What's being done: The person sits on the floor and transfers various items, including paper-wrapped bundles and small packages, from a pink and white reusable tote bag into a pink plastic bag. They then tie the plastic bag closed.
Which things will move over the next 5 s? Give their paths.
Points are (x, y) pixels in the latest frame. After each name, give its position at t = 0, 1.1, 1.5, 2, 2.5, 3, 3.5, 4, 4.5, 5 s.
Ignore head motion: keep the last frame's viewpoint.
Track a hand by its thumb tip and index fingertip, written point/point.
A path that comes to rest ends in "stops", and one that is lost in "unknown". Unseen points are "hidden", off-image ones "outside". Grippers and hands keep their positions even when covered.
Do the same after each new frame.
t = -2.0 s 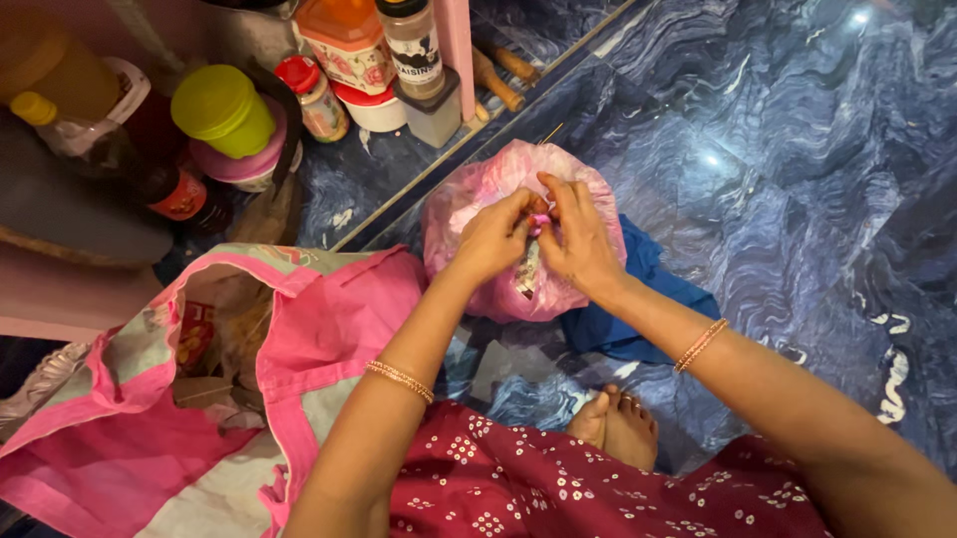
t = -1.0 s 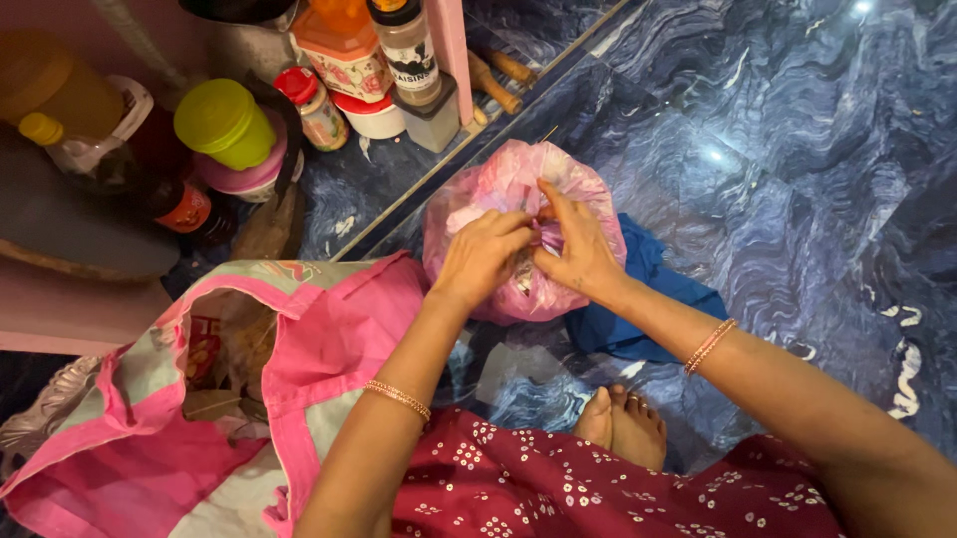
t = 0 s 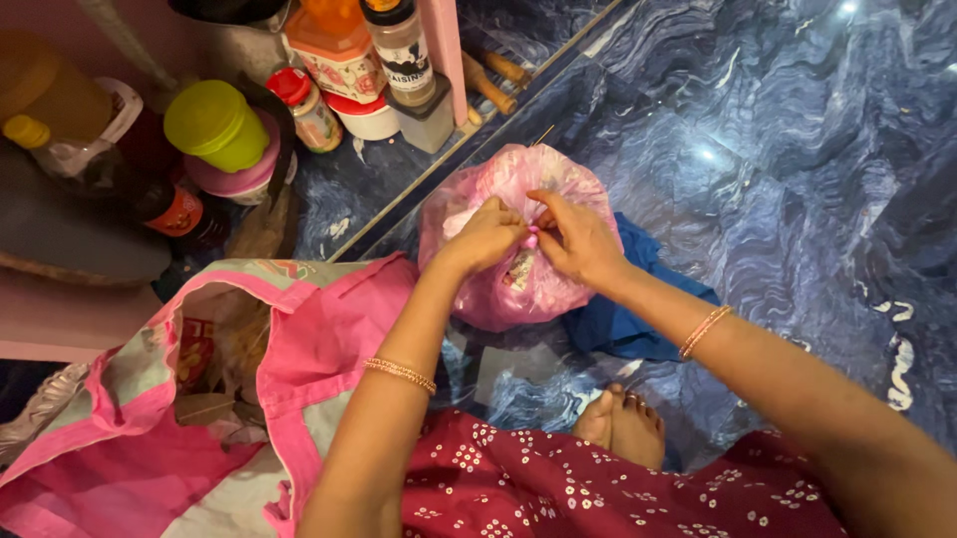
pink plastic bag: (519, 236) (506, 228) (486, 221) (513, 191) (454, 293) stops
pink and white tote bag: (209, 411) (209, 411) (209, 411) (209, 411) (209, 411) (275, 389) (337, 385) (325, 419) (350, 437) (346, 448)
left hand: (527, 245)/(522, 243) (501, 200)/(505, 195) (493, 189)/(482, 170) (509, 375)/(492, 336) outside (182, 457)/(126, 406) (222, 498)/(172, 418) (231, 444)/(226, 387) (210, 443)/(196, 368) (200, 464)/(186, 393)
right hand: (538, 235)/(528, 196) (529, 237)/(533, 224) (514, 298)/(502, 248) (527, 220)/(528, 178) (383, 274)/(375, 233) (360, 257)/(299, 230) (466, 264)/(399, 234) (418, 326)/(364, 306) (305, 395)/(271, 375) (327, 372)/(318, 366)

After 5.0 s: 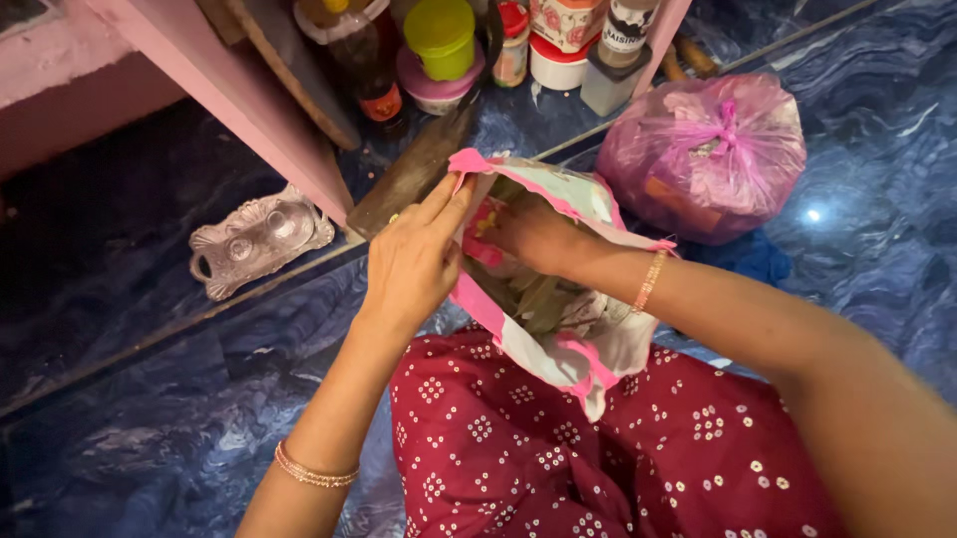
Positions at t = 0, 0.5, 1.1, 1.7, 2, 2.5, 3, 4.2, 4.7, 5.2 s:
pink and white tote bag: (546, 276) (568, 286) (559, 276) (567, 289) (568, 245) (557, 238) (555, 267) (551, 275) (551, 275) (589, 281)
left hand: (447, 244)/(472, 182) (463, 249)/(487, 194) (496, 260)/(514, 192) (489, 256)/(498, 186) (482, 241)/(492, 172) (477, 251)/(479, 176) (556, 259)/(505, 186) (730, 324)/(764, 318) (824, 406)/(779, 303) (502, 313)/(512, 268)
right hand: (498, 242)/(489, 237) (513, 218)/(497, 204) (564, 236)/(548, 217) (585, 306)/(527, 268) (552, 228)/(555, 197) (578, 199)/(559, 180) (615, 164)/(569, 153) outside (647, 175)/(653, 160) (683, 248)/(683, 214)

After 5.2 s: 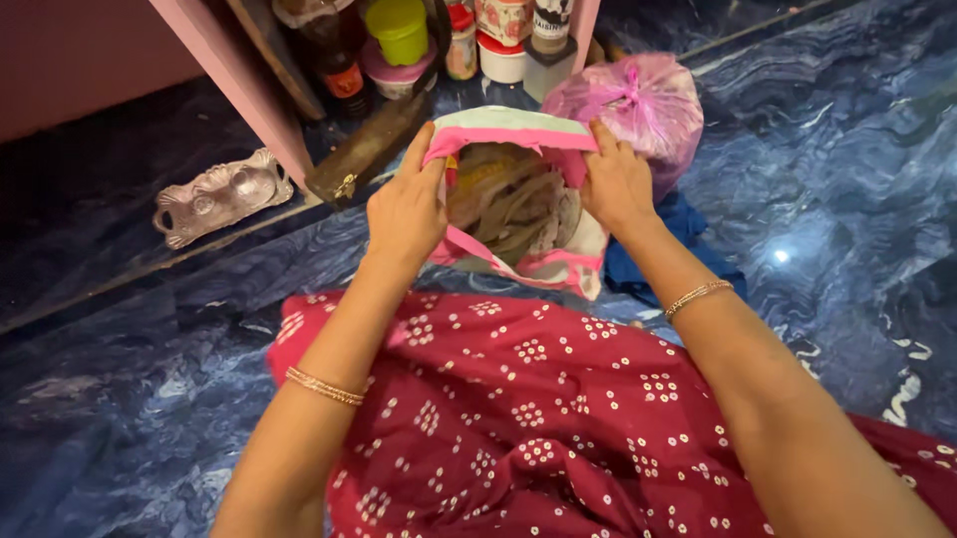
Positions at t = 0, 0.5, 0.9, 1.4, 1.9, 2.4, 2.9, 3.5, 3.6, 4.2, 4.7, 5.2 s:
pink and white tote bag: (513, 202) (472, 149) (469, 169) (456, 168) (468, 166) (473, 181) (470, 184) (470, 173) (467, 168) (436, 182) (446, 174) (462, 175)
bunch of dried leaves with twigs: hidden hidden hidden hidden hidden hidden (538, 241) (536, 162) (578, 150) (646, 118) (620, 153) (560, 196)
left hand: (432, 201)/(440, 162) (424, 190)/(413, 130) (447, 210)/(447, 155) (439, 218)/(442, 166) (425, 231)/(431, 185) (422, 245)/(428, 200) (420, 233)/(429, 184) (383, 183)/(383, 121) (369, 170)/(362, 108) (358, 176)/(351, 124) (371, 180)/(373, 124) (400, 193)/(394, 135)
right hand: (586, 174)/(586, 147) (520, 100)/(516, 88) (551, 133)/(551, 124) (494, 205)/(485, 183) (517, 205)/(510, 186) (489, 234)/(483, 216) (474, 243)/(472, 240) (541, 169)/(526, 167) (566, 148)/(549, 145) (672, 79)/(666, 56) (614, 131)/(607, 117) (568, 204)/(565, 195)

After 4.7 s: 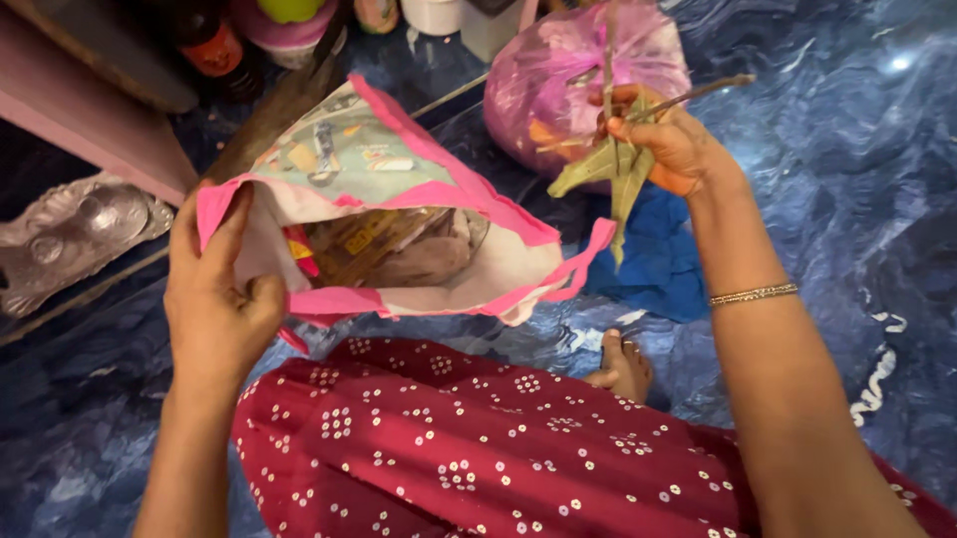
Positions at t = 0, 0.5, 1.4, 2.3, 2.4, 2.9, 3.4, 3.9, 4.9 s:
pink and white tote bag: (381, 217) (401, 217) (390, 229) (401, 238) (397, 233) (405, 233) (399, 220) (399, 204) (390, 233)
bunch of dried leaves with twigs: (621, 154) (534, 189) (553, 231) stops
bunch of long dried leaves: hidden hidden hidden hidden hidden hidden hidden (380, 234) (402, 209)
crumpled newspaper bundle: (434, 254) (434, 254) hidden (379, 257) (394, 261) (425, 256) (412, 269) (396, 284) (396, 284)
left hand: (263, 275)/(244, 189) (315, 282)/(284, 203) (349, 355)/(350, 269) (379, 272)/(389, 255) (365, 247)/(378, 232) (343, 271)/(342, 258) (345, 281)/(330, 264) (339, 250)/(326, 232) (312, 243)/(309, 234)
right hand: (612, 127)/(600, 101) (546, 201)/(541, 188) (404, 284)/(379, 277) (376, 202)/(354, 185) (383, 210)/(362, 195) (379, 302)/(367, 282) (422, 264)/(412, 241) (406, 242)/(390, 209) (413, 245)/(398, 232)

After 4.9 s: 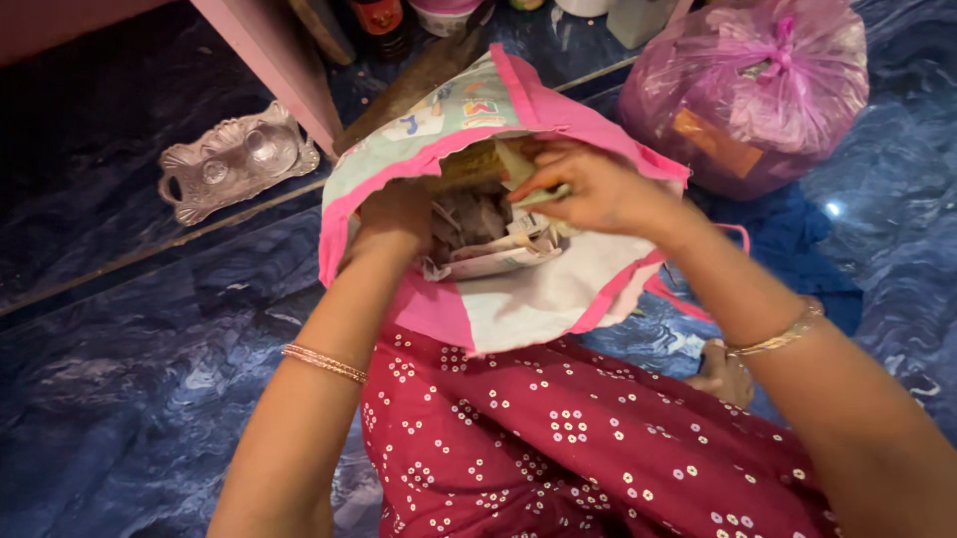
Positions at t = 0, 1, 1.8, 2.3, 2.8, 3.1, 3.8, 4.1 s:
pink and white tote bag: (493, 206) (486, 210) (484, 206) (448, 205) (463, 203) (473, 202) (467, 220) (467, 211)
bunch of long dried leaves: (526, 179) (617, 147) (774, 148) (645, 212) (652, 217) (656, 245) stops
clear packet with yellow label: (471, 164) (471, 164) (471, 164) (471, 164) (471, 164) (471, 164) (499, 170) (516, 150)
left hand: (423, 204)/(419, 196) (486, 218)/(480, 220) (426, 84)/(448, 96) (359, 56)/(388, 58) (370, 59)/(399, 40) (428, 55)/(443, 40) (502, 214)/(516, 165) (508, 158)/(527, 119)
right hand: (532, 214)/(518, 201) (607, 164)/(583, 141) (926, 61)/(956, 48) (666, 210)/(657, 191) (654, 239)/(677, 203) (700, 149)/(686, 122) (633, 166)/(616, 76) (661, 175)/(651, 165)

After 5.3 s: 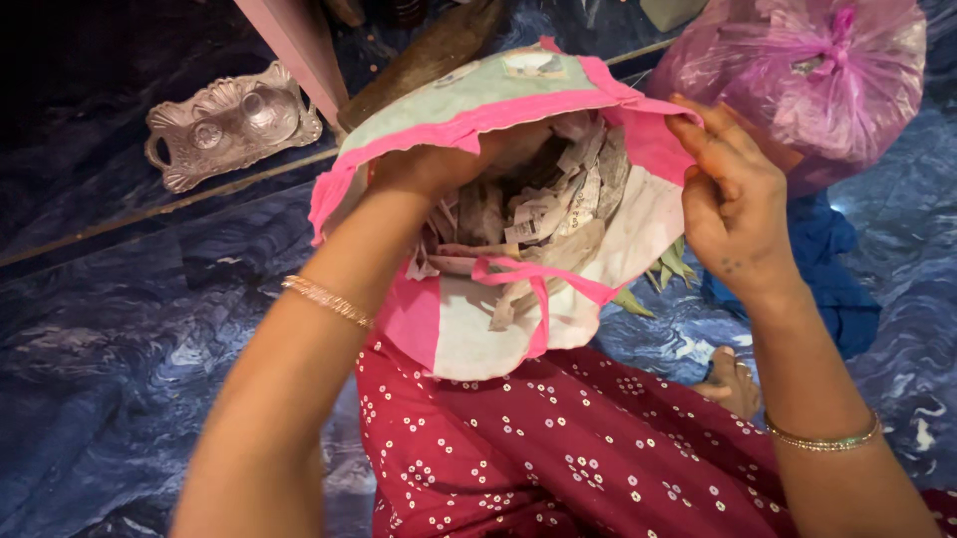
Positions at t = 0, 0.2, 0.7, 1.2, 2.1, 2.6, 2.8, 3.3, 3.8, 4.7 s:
pink and white tote bag: (501, 206) (503, 205) (506, 206) (490, 191) (550, 199) (543, 219) (534, 201) (542, 199) (542, 194) (478, 124)
clear packet with yellow label: hidden hidden (510, 174) (454, 144) (578, 123) (570, 146) hidden hidden hidden hidden
crumpled newspaper bundle: (538, 209) (538, 209) (538, 209) (538, 209) (573, 225) (550, 238) (555, 233) (523, 213) (541, 172) (576, 94)
left hand: (551, 123)/(559, 78) (548, 167)/(553, 131) (508, 258)/(544, 214) (473, 213)/(493, 208) (553, 118)/(559, 103) (579, 171)/(599, 124) (556, 192)/(562, 167) (584, 306)/(572, 281) (527, 278)/(553, 246) (461, 146)/(478, 114)
right hand: (700, 174)/(673, 126) (705, 168)/(680, 119) (699, 157)/(698, 99) (576, 110)/(563, 75) (657, 271)/(615, 235) (609, 225)/(589, 211) (610, 177)/(597, 153) (575, 107)/(574, 86) (589, 114)/(591, 82) (704, 140)/(661, 122)

